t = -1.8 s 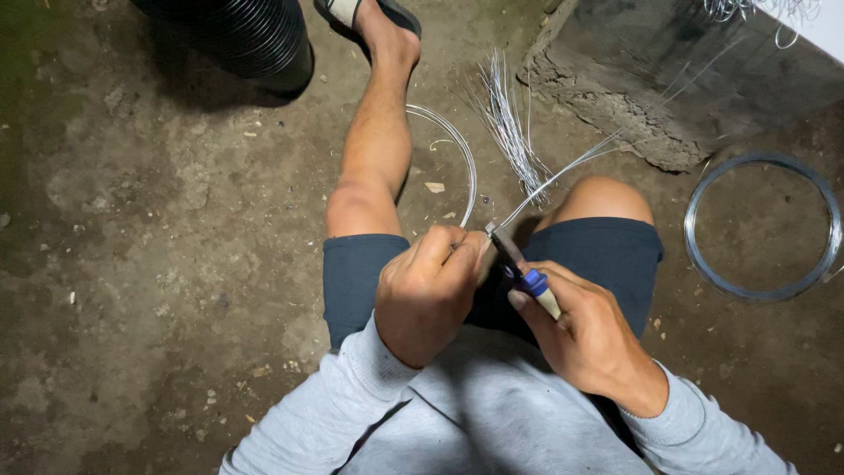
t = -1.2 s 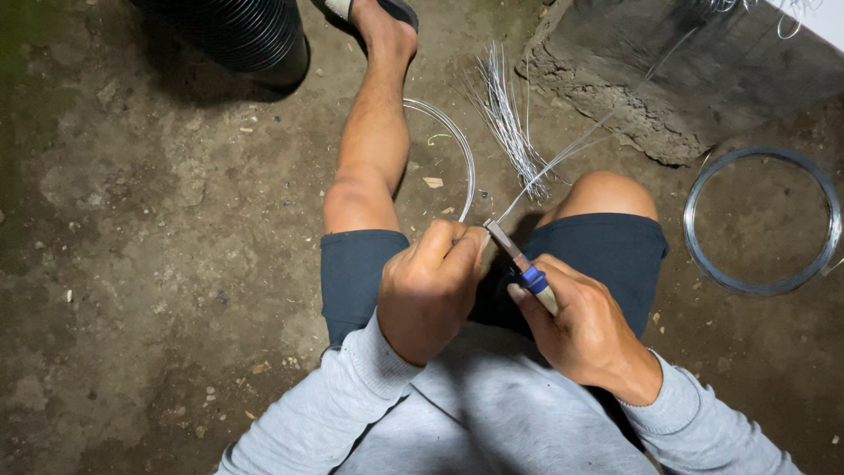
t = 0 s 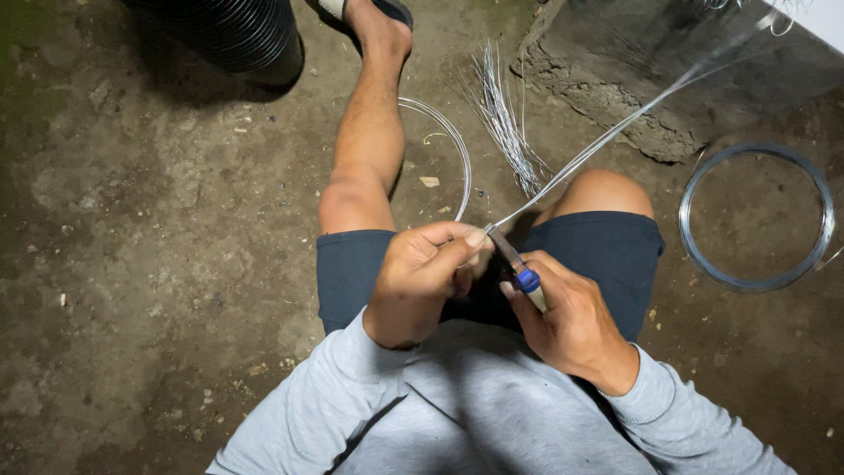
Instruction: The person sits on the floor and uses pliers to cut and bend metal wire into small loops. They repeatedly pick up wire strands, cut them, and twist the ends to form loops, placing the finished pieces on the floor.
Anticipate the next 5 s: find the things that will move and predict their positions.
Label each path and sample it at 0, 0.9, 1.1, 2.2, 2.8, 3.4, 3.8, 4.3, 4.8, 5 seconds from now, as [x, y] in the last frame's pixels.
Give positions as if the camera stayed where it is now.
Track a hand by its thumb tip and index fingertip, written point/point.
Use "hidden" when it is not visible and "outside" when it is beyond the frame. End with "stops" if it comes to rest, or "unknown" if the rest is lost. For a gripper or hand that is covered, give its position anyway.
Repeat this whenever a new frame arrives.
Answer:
pliers with blue and cream handles: [521, 272] [524, 269] [523, 271] [521, 273] [522, 276] [522, 272] [538, 266] [652, 272] hidden hidden
bunch of looped silver wire strands: [580, 160] [588, 146] [580, 152] [586, 146] [573, 144] [572, 142] [564, 138] [570, 137] [580, 143] [577, 146]
left hand: [474, 237]/[488, 254] [485, 257]/[482, 223] [482, 257]/[478, 224] [484, 237]/[483, 235] [479, 239]/[488, 245] [474, 238]/[488, 249] [480, 238]/[498, 245] [481, 239]/[504, 244] [500, 250]/[518, 244] [498, 254]/[512, 247]
right hand: [507, 291]/[510, 275] [519, 286]/[515, 270] [512, 290]/[514, 276] [507, 297]/[505, 286] [506, 292]/[510, 282] [504, 290]/[504, 275] [525, 285]/[526, 266] [630, 273]/[634, 274] [589, 308]/[599, 309] [603, 297]/[613, 301]

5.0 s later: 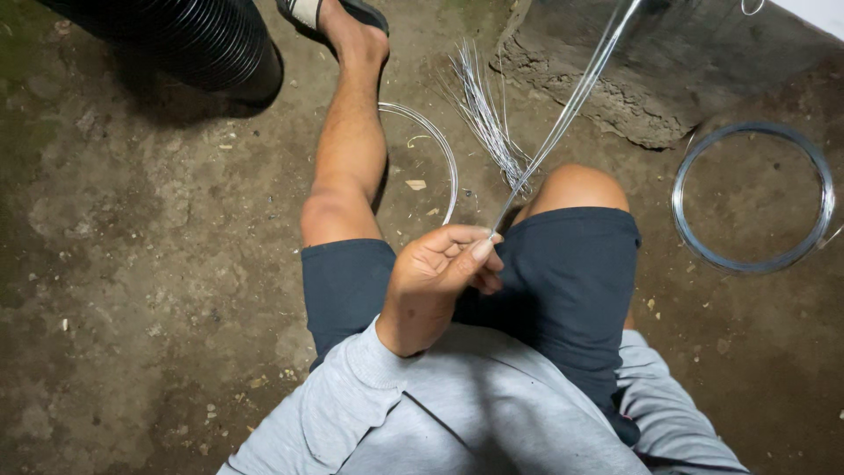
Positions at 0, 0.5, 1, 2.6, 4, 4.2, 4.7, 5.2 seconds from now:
bunch of looped silver wire strands: [557, 133] [583, 148] [572, 158] [439, 177] hidden hidden hidden hidden
left hand: [483, 248]/[498, 240] [504, 259]/[514, 255] [502, 260]/[511, 265] [441, 175]/[449, 171] [365, 232]/[341, 202] [369, 228]/[344, 202] [369, 214]/[346, 193] [367, 216]/[347, 196]
right hand: [605, 283]/[615, 286] [554, 240]/[542, 220] [516, 238]/[510, 218] [517, 239]/[519, 222] [670, 37]/[668, 40] [588, 146]/[589, 147] [516, 207]/[512, 207] [454, 185]/[464, 181]

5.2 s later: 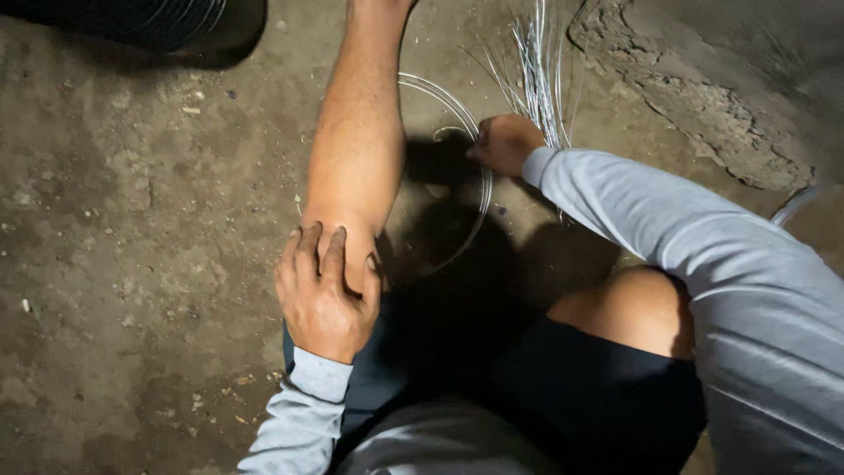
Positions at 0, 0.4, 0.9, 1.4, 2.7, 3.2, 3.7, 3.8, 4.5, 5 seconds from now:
bunch of looped silver wire strands: hidden hidden [593, 233] [572, 229] [613, 174] [746, 168] [513, 357] [474, 316] [508, 188] [493, 147]
left hand: [367, 257]/[339, 229] [368, 256]/[341, 228] [366, 257]/[337, 229] [369, 258]/[339, 231] [370, 247]/[340, 216] [406, 263]/[391, 231] [480, 343]/[499, 307] [463, 314]/[475, 280] [269, 236]/[261, 216] [264, 271]/[254, 252]
right hand: [474, 155]/[487, 148] [507, 153]/[503, 156] [612, 194]/[611, 190] [579, 187]/[593, 176] [654, 220]/[650, 213] [794, 245]/[773, 231] [569, 384]/[534, 363] [522, 355]/[485, 336] [597, 163]/[542, 146] [547, 170]/[529, 160]

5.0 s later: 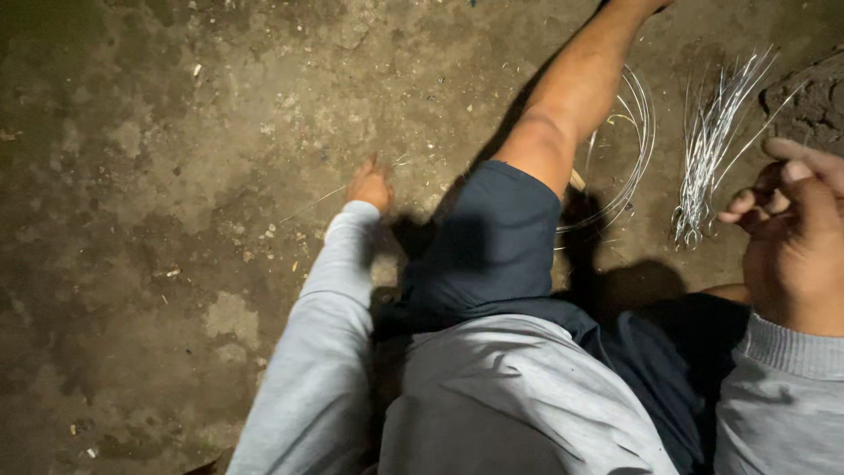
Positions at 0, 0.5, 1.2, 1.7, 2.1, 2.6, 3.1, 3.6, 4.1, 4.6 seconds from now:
bunch of looped silver wire strands: [754, 137] [781, 129] [647, 184] [728, 208] [823, 207] [808, 219] [782, 218] [755, 214] [749, 214] [773, 214]
left hand: [384, 183]/[385, 164] [391, 172]/[393, 171] [623, 195]/[632, 182] [702, 215]/[703, 227] [806, 229]/[837, 213] [797, 239]/[824, 224] [784, 243]/[797, 225] [746, 230]/[751, 220] [722, 221]/[727, 217] [741, 219]/[742, 219]
right hand: [800, 171]/[779, 161] [702, 187]/[693, 166] [641, 216]/[632, 208] [775, 198]/[760, 189] outside outside outside/[843, 169] [817, 208]/[815, 183] [813, 226]/[811, 219] [775, 244]/[814, 235]

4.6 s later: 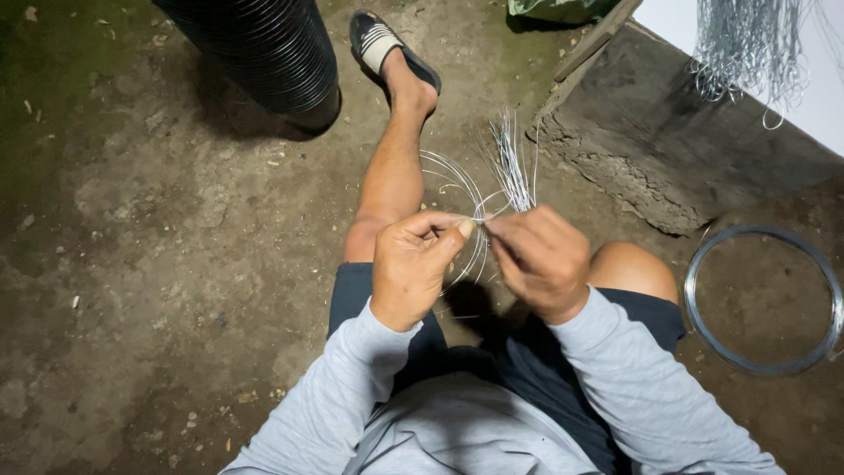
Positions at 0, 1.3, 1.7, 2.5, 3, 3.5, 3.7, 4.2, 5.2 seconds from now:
bunch of looped silver wire strands: [477, 219] [512, 260] [514, 262] [520, 279] [517, 271] [523, 283] [520, 296] [518, 281] [519, 296]
left hand: [468, 229]/[473, 229] [497, 268]/[503, 257] [500, 276]/[507, 258] [506, 288]/[511, 280] [502, 278]/[510, 264] [511, 291]/[518, 282] [510, 302]/[515, 297] [504, 294]/[514, 282] [508, 301]/[510, 295]
right hand: [492, 235]/[491, 220] [523, 273]/[516, 276] [526, 282]/[537, 284] [529, 286]/[522, 289] [524, 286]/[531, 284] [540, 280]/[541, 275] [529, 284]/[530, 288] [530, 290]/[531, 304] [533, 306]/[543, 290]

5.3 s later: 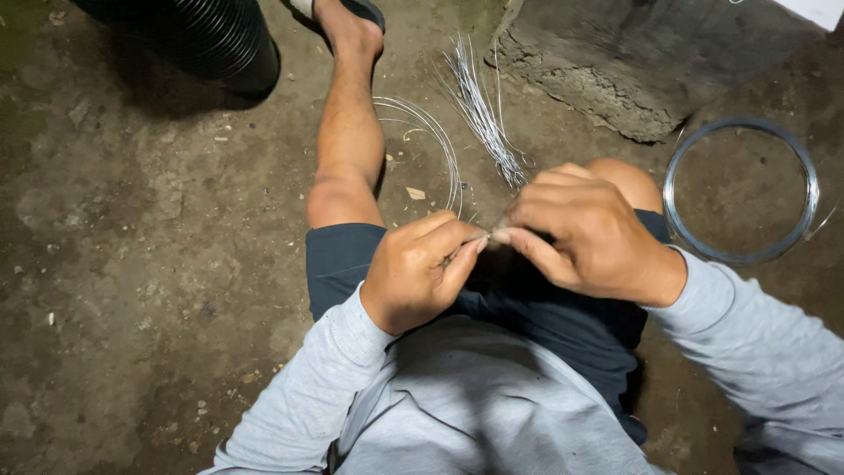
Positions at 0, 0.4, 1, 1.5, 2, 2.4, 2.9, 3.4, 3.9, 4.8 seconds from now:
bunch of looped silver wire strands: [488, 237] [498, 252] [494, 253] [401, 252] [403, 253] [402, 239] [508, 146] [498, 139] [492, 148] [439, 207]
left hand: [478, 246]/[478, 239] [481, 265]/[486, 254] [478, 266]/[485, 253] [492, 292]/[494, 282] [501, 298]/[498, 288] [506, 277]/[502, 271] [534, 265]/[539, 218] [518, 262]/[525, 213] [509, 248]/[516, 207] [380, 99]/[400, 95]
right hand: [506, 240]/[512, 233] [501, 237]/[502, 261] [510, 260]/[511, 243] [527, 294]/[528, 288] [527, 297]/[537, 290] [547, 290]/[545, 284] [537, 237]/[527, 234] [525, 242]/[512, 235] [515, 243]/[519, 235] [507, 332]/[510, 323]

